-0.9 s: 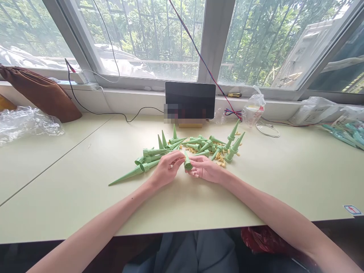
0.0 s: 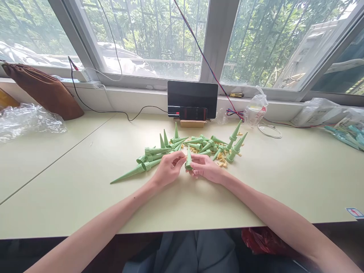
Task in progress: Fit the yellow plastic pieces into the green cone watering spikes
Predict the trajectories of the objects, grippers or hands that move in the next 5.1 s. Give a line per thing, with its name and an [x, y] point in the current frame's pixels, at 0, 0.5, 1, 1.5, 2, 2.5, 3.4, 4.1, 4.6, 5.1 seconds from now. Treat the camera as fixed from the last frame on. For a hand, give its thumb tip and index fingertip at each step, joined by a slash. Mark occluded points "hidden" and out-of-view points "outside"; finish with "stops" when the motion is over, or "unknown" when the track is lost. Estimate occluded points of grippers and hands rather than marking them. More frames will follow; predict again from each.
green cone watering spike: [189, 160] [189, 156] [189, 155] [190, 158] [190, 159] [190, 156] [192, 153] stops
right hand: [190, 165]/[183, 160] [186, 167]/[183, 155] [187, 167]/[182, 153] [187, 166]/[182, 160] [188, 166]/[182, 163] [187, 167]/[183, 159] [188, 166]/[185, 151] [186, 168]/[184, 156] stops

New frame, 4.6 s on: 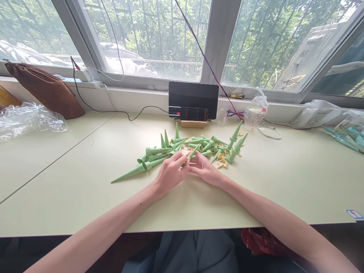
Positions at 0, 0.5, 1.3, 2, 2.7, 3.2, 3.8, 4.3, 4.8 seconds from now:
green cone watering spike: [192, 154] [192, 154] [192, 158] [195, 164] [189, 158] stops
small yellow plastic valve: [188, 159] [188, 159] [188, 158] [190, 167] hidden hidden hidden hidden hidden
left hand: [187, 162]/[190, 164] [187, 161]/[189, 165] [188, 158]/[187, 160] [184, 159]/[187, 159] [190, 166]/[187, 165] [178, 154]/[181, 153] [173, 154]/[180, 152] [173, 153]/[180, 152] [176, 150]/[179, 152]
right hand: [187, 167]/[186, 157] [187, 168]/[186, 157] [196, 152]/[200, 147] [196, 153]/[196, 149] [195, 154]/[194, 154] [197, 150]/[200, 158] [199, 149]/[203, 161] [198, 150]/[201, 161] [195, 151]/[192, 149]

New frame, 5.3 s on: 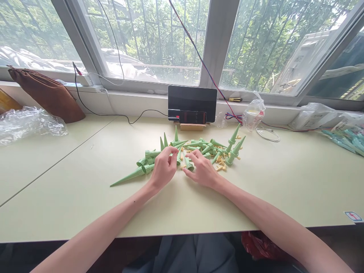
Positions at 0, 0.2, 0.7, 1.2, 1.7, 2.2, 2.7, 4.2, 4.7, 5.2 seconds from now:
green cone watering spike: [188, 162] [188, 162] [189, 158] [189, 161] [190, 161] [176, 154] [175, 154] [174, 150] stops
left hand: [176, 154]/[178, 155] [177, 155]/[179, 156] [180, 156]/[180, 155] [188, 161]/[185, 158] [189, 159]/[190, 154] [181, 151]/[177, 147] [181, 151]/[177, 148] [183, 154]/[178, 149] stops
right hand: [185, 169]/[185, 158] [186, 169]/[184, 159] [195, 157]/[192, 154] [194, 158]/[191, 154] [193, 156]/[190, 152] [188, 163]/[184, 158] [184, 169]/[178, 163] [187, 166]/[182, 166] [188, 164]/[185, 167] [191, 163]/[185, 164]

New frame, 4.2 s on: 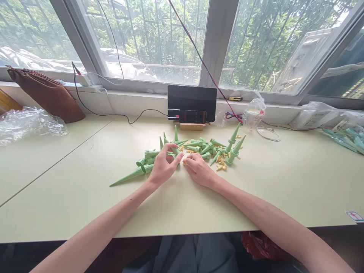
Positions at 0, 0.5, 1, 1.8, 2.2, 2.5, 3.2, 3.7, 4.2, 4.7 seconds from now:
green cone watering spike: [173, 149] [173, 149] [173, 148] [176, 149] [178, 149] [180, 149] [183, 150] stops
left hand: [183, 154]/[178, 149] [183, 155]/[179, 149] [182, 156]/[180, 150] [183, 157]/[175, 139] [185, 157]/[178, 142] [186, 157]/[181, 146] [187, 160]/[184, 148] stops
right hand: [187, 166]/[182, 166] [188, 164]/[185, 166] [191, 163]/[185, 164] [192, 157]/[187, 158] [195, 154]/[190, 154] [197, 153]/[193, 153] [196, 154]/[194, 153] [194, 156]/[192, 153] stops

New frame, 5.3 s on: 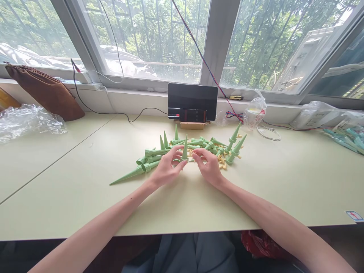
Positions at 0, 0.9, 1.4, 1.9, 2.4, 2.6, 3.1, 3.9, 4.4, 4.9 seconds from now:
right hand: [194, 154]/[191, 153] [192, 156]/[190, 156] [192, 156]/[191, 157] [192, 155]/[193, 162] [194, 154]/[196, 166] [194, 154]/[196, 167] [192, 157]/[194, 163] [195, 154]/[194, 165] [192, 158]/[192, 156] [192, 156]/[194, 162]

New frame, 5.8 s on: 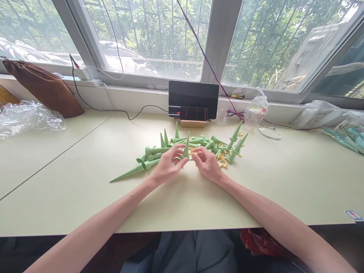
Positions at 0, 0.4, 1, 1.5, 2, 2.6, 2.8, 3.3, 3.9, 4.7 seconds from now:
right hand: [193, 155]/[192, 156] [192, 156]/[193, 160] [194, 153]/[197, 168] [194, 153]/[194, 160] [194, 153]/[197, 168] [194, 153]/[196, 162] [192, 155]/[195, 164] [194, 153]/[202, 170] [192, 156]/[195, 165] [194, 154]/[204, 167]

